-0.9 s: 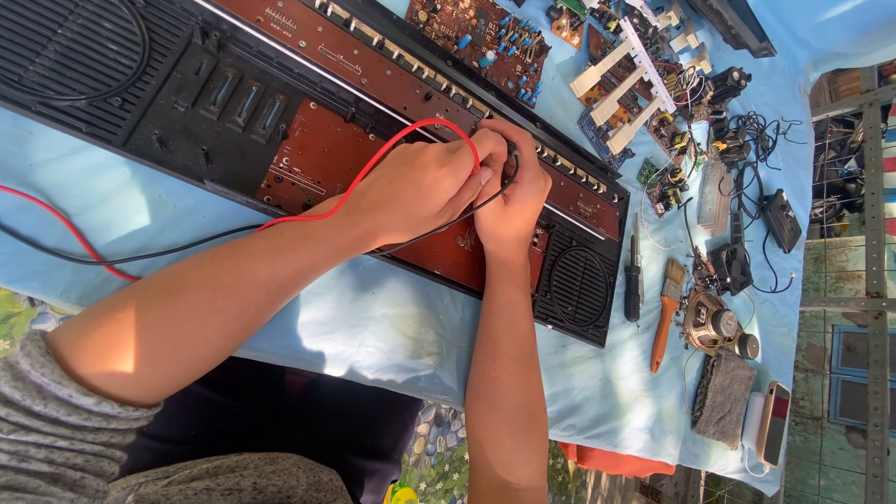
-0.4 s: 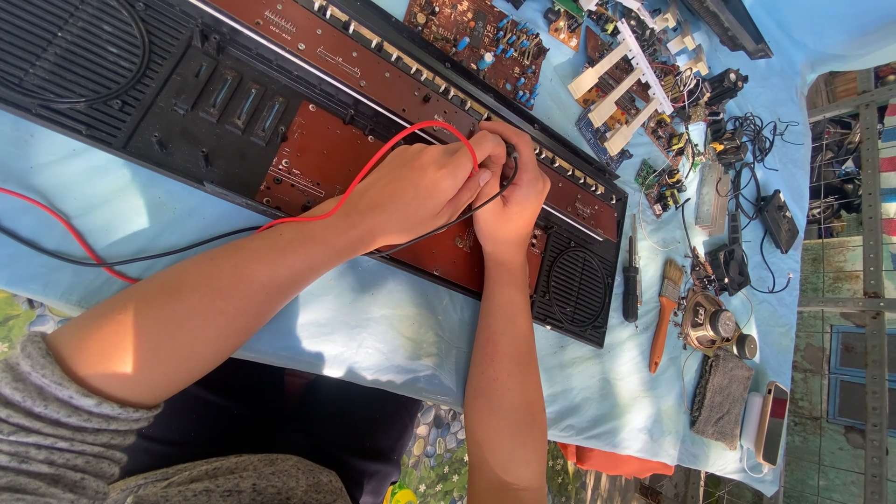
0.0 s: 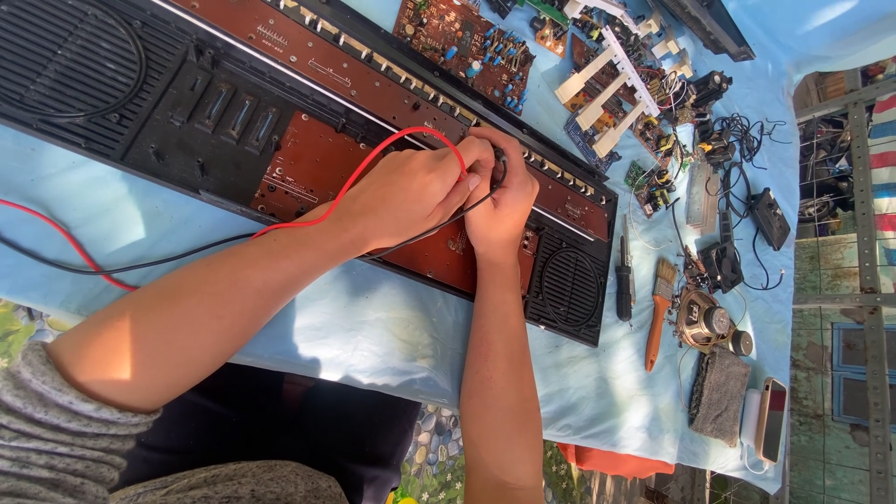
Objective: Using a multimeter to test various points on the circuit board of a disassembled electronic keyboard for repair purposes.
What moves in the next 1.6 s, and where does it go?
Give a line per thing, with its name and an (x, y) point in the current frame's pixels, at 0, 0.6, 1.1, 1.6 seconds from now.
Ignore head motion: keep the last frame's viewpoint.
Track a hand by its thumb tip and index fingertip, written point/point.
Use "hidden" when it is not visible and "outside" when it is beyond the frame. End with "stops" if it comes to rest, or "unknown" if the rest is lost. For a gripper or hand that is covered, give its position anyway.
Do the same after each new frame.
left hand: (473, 175)/(477, 167) (472, 174)/(476, 167) (474, 174)/(475, 169) (479, 157)/(489, 150)

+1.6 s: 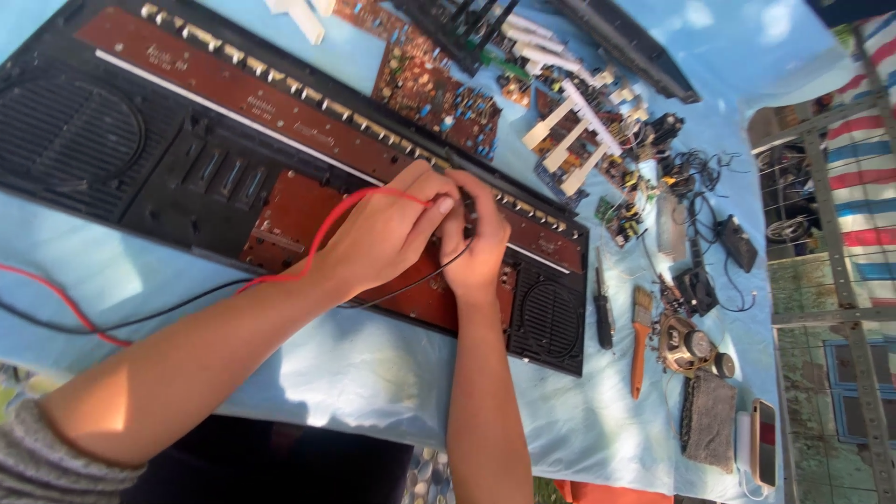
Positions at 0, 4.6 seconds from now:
red multimeter probe with lead: (426, 204) (475, 183)
black multimeter probe with lead: (469, 218) (492, 218)
left hand: (449, 203)/(459, 196) outside
right hand: (459, 200)/(449, 173) (471, 194)/(480, 184)

